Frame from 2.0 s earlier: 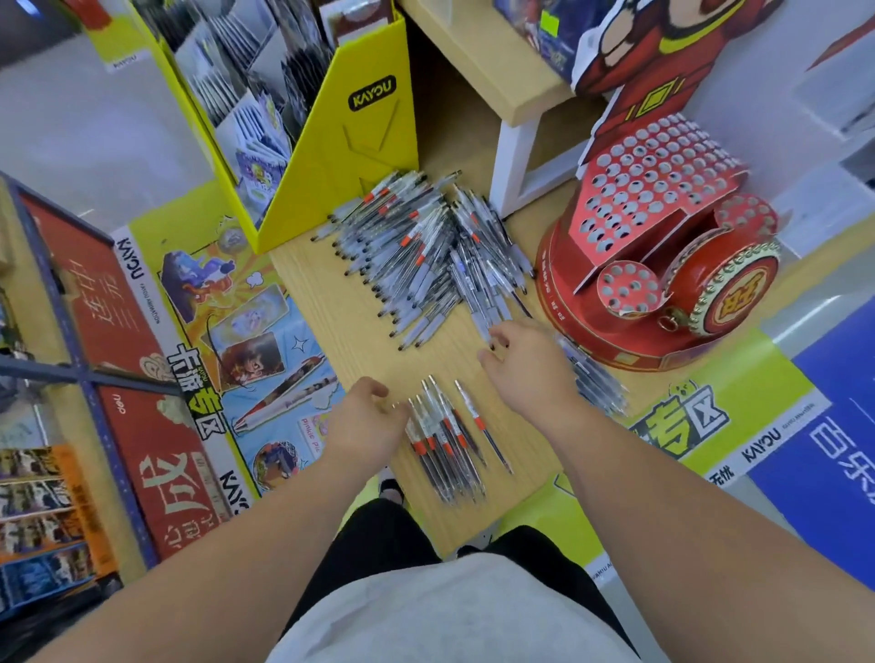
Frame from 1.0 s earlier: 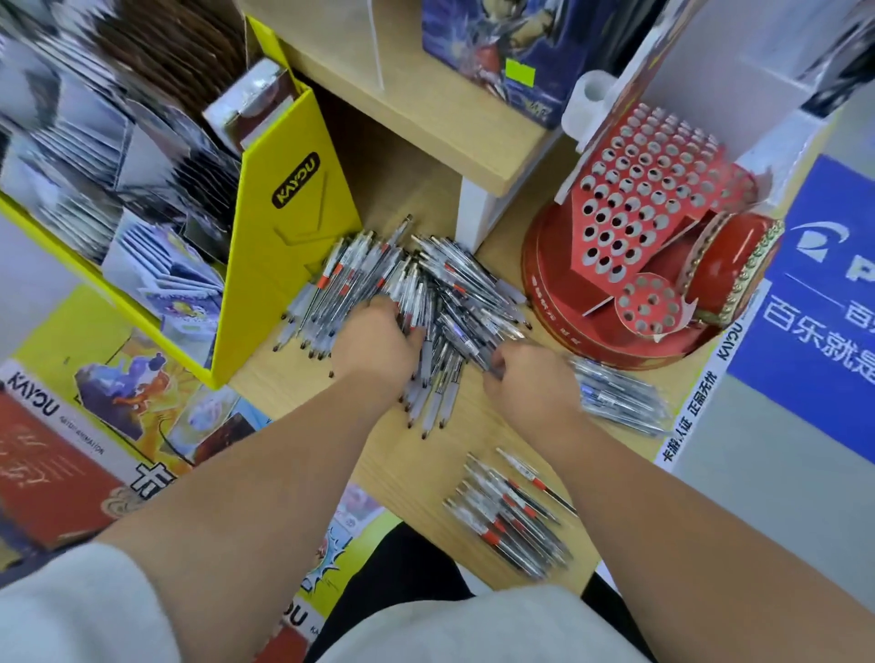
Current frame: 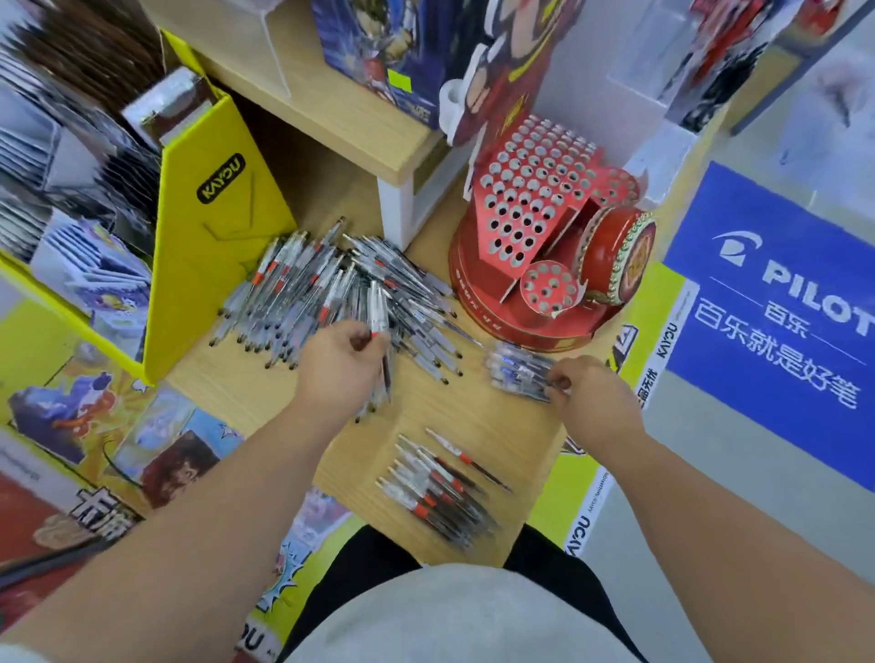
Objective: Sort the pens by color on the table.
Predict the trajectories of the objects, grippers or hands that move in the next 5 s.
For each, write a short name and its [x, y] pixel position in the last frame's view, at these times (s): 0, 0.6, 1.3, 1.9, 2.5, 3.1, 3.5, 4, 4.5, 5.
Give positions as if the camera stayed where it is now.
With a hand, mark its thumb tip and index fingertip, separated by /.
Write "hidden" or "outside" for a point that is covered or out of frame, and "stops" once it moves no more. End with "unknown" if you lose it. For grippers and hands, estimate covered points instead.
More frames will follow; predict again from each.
clear blue pen: [526, 372] [522, 405] hidden hidden hidden hidden hidden hidden hidden hidden
clear pen with white clip: [379, 332] [428, 472] [408, 498] [407, 504] hidden hidden hidden hidden hidden hidden
pair of clear pens: hidden hidden hidden hidden hidden hidden hidden [364, 256] [346, 285] [357, 351]
clear pen with black ink: hidden hidden hidden hidden hidden hidden [432, 311] [444, 294] [430, 292] [370, 345]
left hand: [383, 329]/[363, 364] [437, 467]/[440, 499] [421, 488]/[401, 494] [420, 487]/[374, 491] [400, 478]/[367, 480] [395, 335]/[379, 338] [376, 260]/[371, 292] [390, 258]/[369, 275] [362, 279]/[357, 289] [360, 338]/[380, 339]
right hand: [550, 389]/[547, 382] [521, 415]/[520, 405] [465, 466]/[458, 454] [457, 469]/[449, 440] [460, 435]/[456, 415] [461, 331]/[458, 332] [449, 319]/[449, 312] [462, 310]/[460, 307] [439, 307]/[437, 297] [376, 338]/[371, 337]

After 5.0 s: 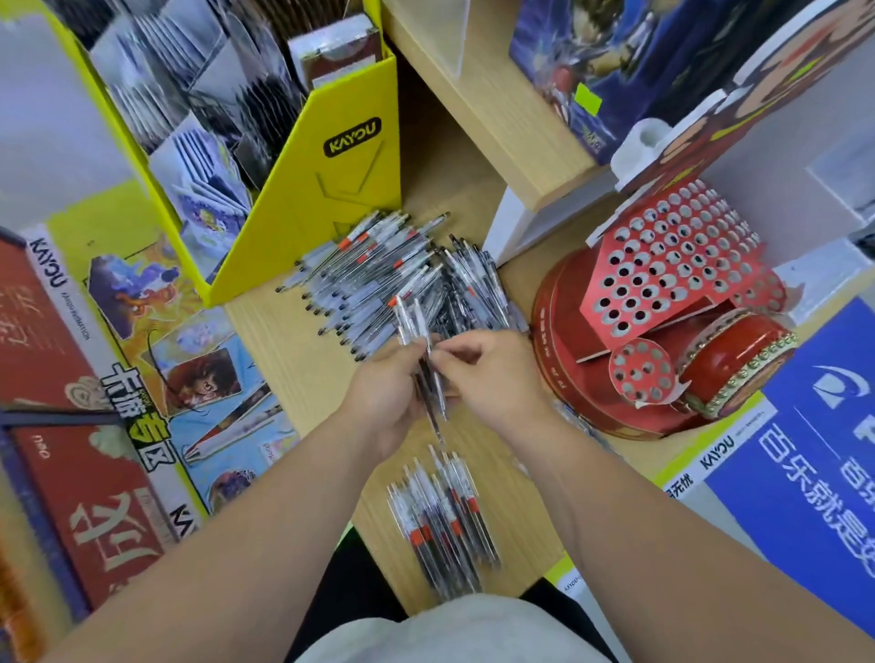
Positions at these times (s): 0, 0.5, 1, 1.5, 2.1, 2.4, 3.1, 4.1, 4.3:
pair of clear pens: [414, 355] [390, 345] [398, 335] [395, 335] [395, 336] [396, 335] [396, 332] [386, 361] [375, 433]
few clear pens with orange labels: hidden [470, 278] [466, 276] [459, 280] [465, 278] [466, 278] [468, 285] [486, 350] [483, 442]
left hand: [422, 344]/[441, 353] [393, 321]/[400, 324] [399, 314]/[405, 317] [398, 314]/[402, 314] [397, 319]/[404, 320] [398, 318]/[404, 320] [400, 317]/[405, 318] [395, 348]/[396, 351] [382, 428]/[385, 434]
right hand: [438, 351]/[433, 348] [482, 297]/[490, 294] [467, 287]/[484, 288] [471, 296]/[478, 303] [470, 292]/[492, 313] [475, 295]/[491, 313] [488, 311]/[498, 324] [485, 371]/[515, 396] [484, 460]/[512, 486]

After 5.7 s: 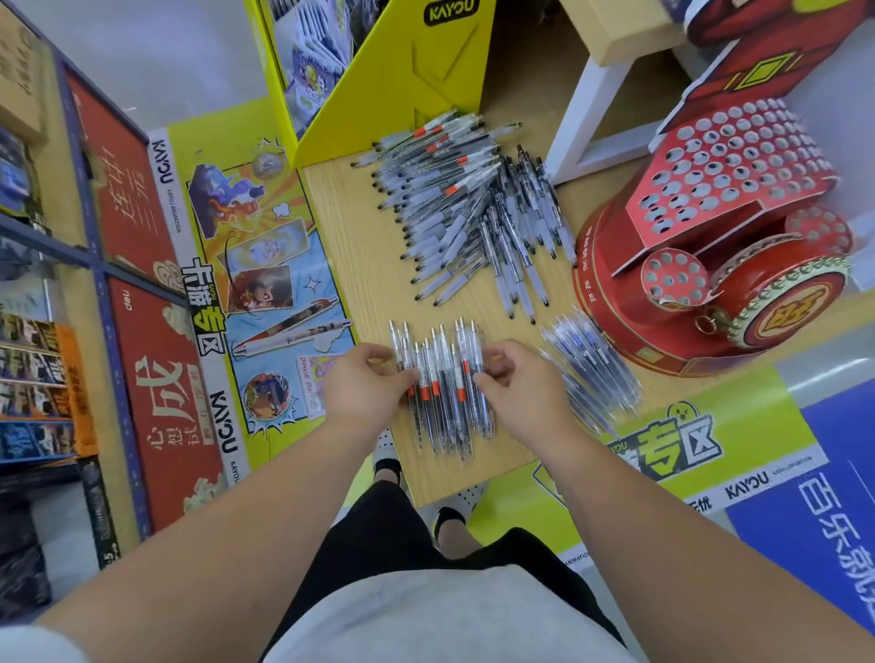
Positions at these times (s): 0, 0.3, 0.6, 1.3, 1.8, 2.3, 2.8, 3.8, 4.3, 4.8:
row of clear pens with orange labels: [442, 388] [441, 389] [442, 390] [387, 248] stops
bunch of clear pens with orange labels: hidden hidden hidden hidden hidden hidden hidden [444, 121] [435, 119] [443, 141]
left hand: [419, 364]/[395, 352] [417, 379]/[398, 377] [416, 372]/[401, 381] [409, 297]/[389, 294] [423, 189]/[416, 163] [411, 169]/[417, 144] [417, 163]/[429, 132] [415, 154]/[431, 142] [419, 150]/[430, 127] [439, 158]/[431, 150]
right hand: [479, 370]/[481, 347] [481, 383]/[483, 365] [485, 375]/[488, 358] [499, 325]/[508, 309] [475, 253]/[489, 254] [449, 218]/[467, 224] [454, 189]/[458, 207] [444, 191]/[436, 202] [446, 190]/[438, 204] [447, 199]/[441, 220]

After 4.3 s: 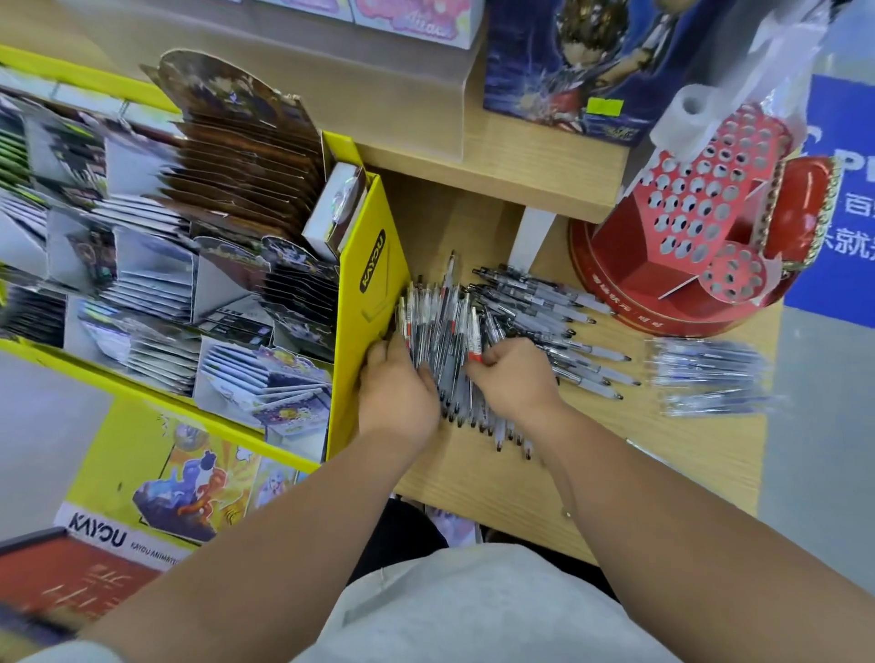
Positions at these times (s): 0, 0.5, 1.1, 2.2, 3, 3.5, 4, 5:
two clear pens with orange labels: [473, 349] [489, 356] [500, 361] [507, 369] [468, 357] hidden hidden hidden
bunch of clear pens with orange labels: [407, 328] [426, 333] [426, 334] [442, 342] [435, 366] [414, 362] [403, 361] [453, 397]
single clear pen with orange label: [448, 283] [448, 283] [448, 283] [448, 283] [448, 283] [448, 283] [418, 270] [502, 475]
left hand: [419, 361]/[397, 330] [434, 346]/[413, 342] [436, 357]/[417, 350] [436, 361]/[426, 356] [459, 365]/[474, 353] [422, 369]/[428, 359] [412, 375]/[420, 355] [478, 416]/[485, 386]
right hand: [472, 365]/[487, 387] [484, 372]/[503, 396] [492, 375]/[511, 396] [499, 381]/[520, 402] [464, 362]/[476, 396] [452, 280]/[463, 266] [447, 273]/[464, 267] [478, 413]/[478, 382]

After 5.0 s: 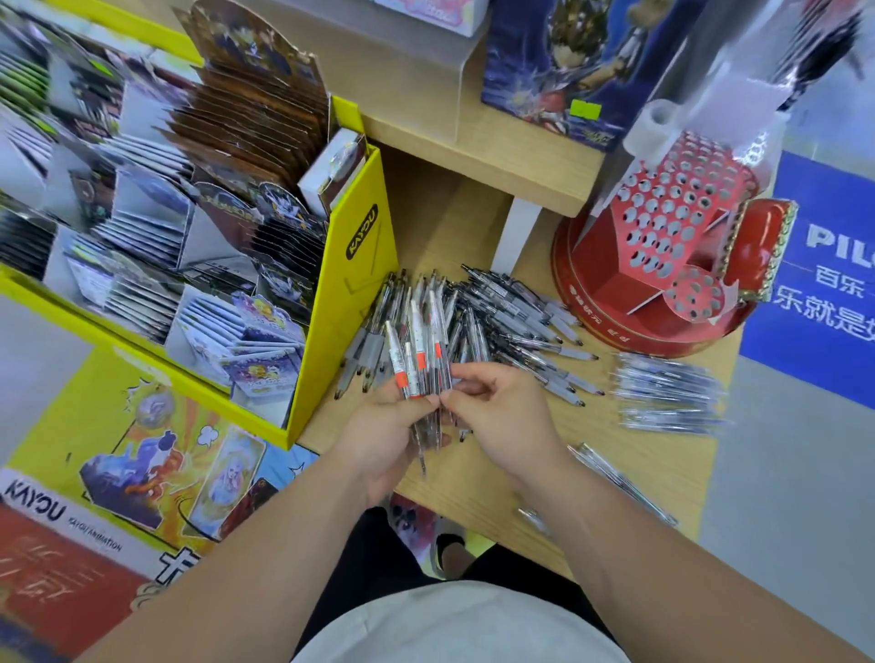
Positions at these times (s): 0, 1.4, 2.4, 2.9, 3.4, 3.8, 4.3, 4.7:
bunch of clear pens with orange labels: [421, 372] [368, 362] [422, 359] [397, 375] [372, 379] [367, 377] [364, 376] [367, 369]
left hand: [444, 396]/[454, 369] [376, 383]/[381, 373] [438, 366]/[453, 357] [413, 388]/[425, 371] [387, 389]/[389, 371] [378, 393]/[380, 377] [373, 392]/[372, 373] [377, 387]/[379, 373]
right hand: [444, 392]/[448, 364] [423, 344]/[445, 354] [441, 374]/[459, 396] [412, 395]/[433, 412] [414, 310]/[428, 328] [395, 326]/[424, 339] [388, 335]/[424, 345] [392, 334]/[419, 342]

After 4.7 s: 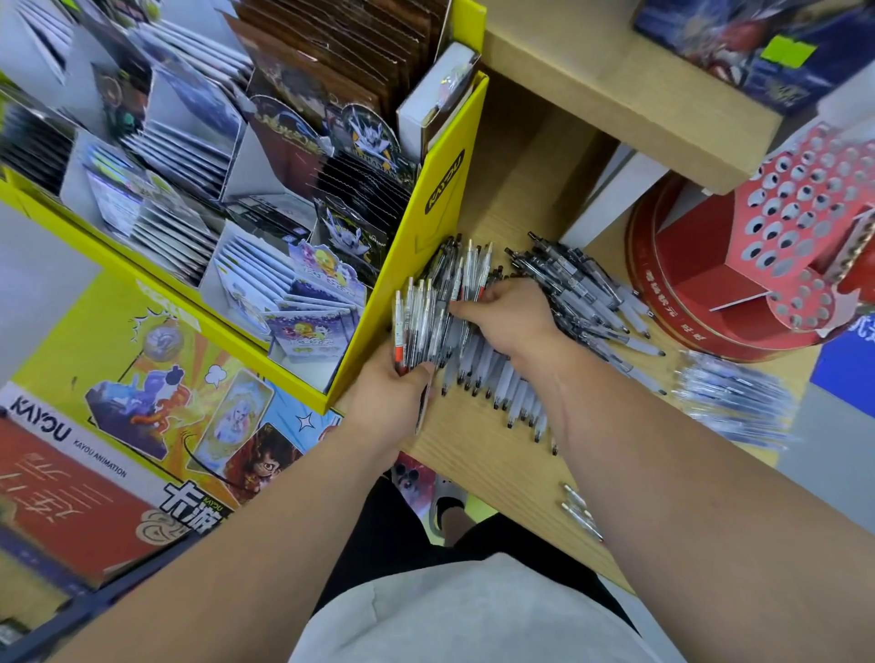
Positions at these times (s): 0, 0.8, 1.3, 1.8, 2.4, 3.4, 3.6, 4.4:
row of clear pens with orange labels: [581, 511] [581, 511] [581, 511] [581, 511] [581, 511] [622, 496] [626, 496] [642, 510]
bunch of clear pens with orange labels: [418, 339] [519, 393] [562, 440] [582, 532] [621, 535] [637, 554] [638, 551] [642, 564]
small bunch of clear pens: [473, 280] [621, 416] [712, 469] [683, 466] [667, 461] [678, 466] stops
left hand: [428, 360]/[431, 344] [519, 417]/[519, 417] [538, 477]/[547, 466] [570, 533]/[578, 520] [625, 528]/[595, 528] [618, 536]/[568, 522] [604, 539]/[580, 528] [616, 546]/[595, 549]
right hand: [447, 303]/[474, 315] [600, 430]/[628, 449] [690, 486]/[742, 500] [674, 481]/[704, 487] [675, 476]/[665, 451] [689, 495]/[670, 440] [693, 488]/[670, 440] [689, 494]/[671, 438]

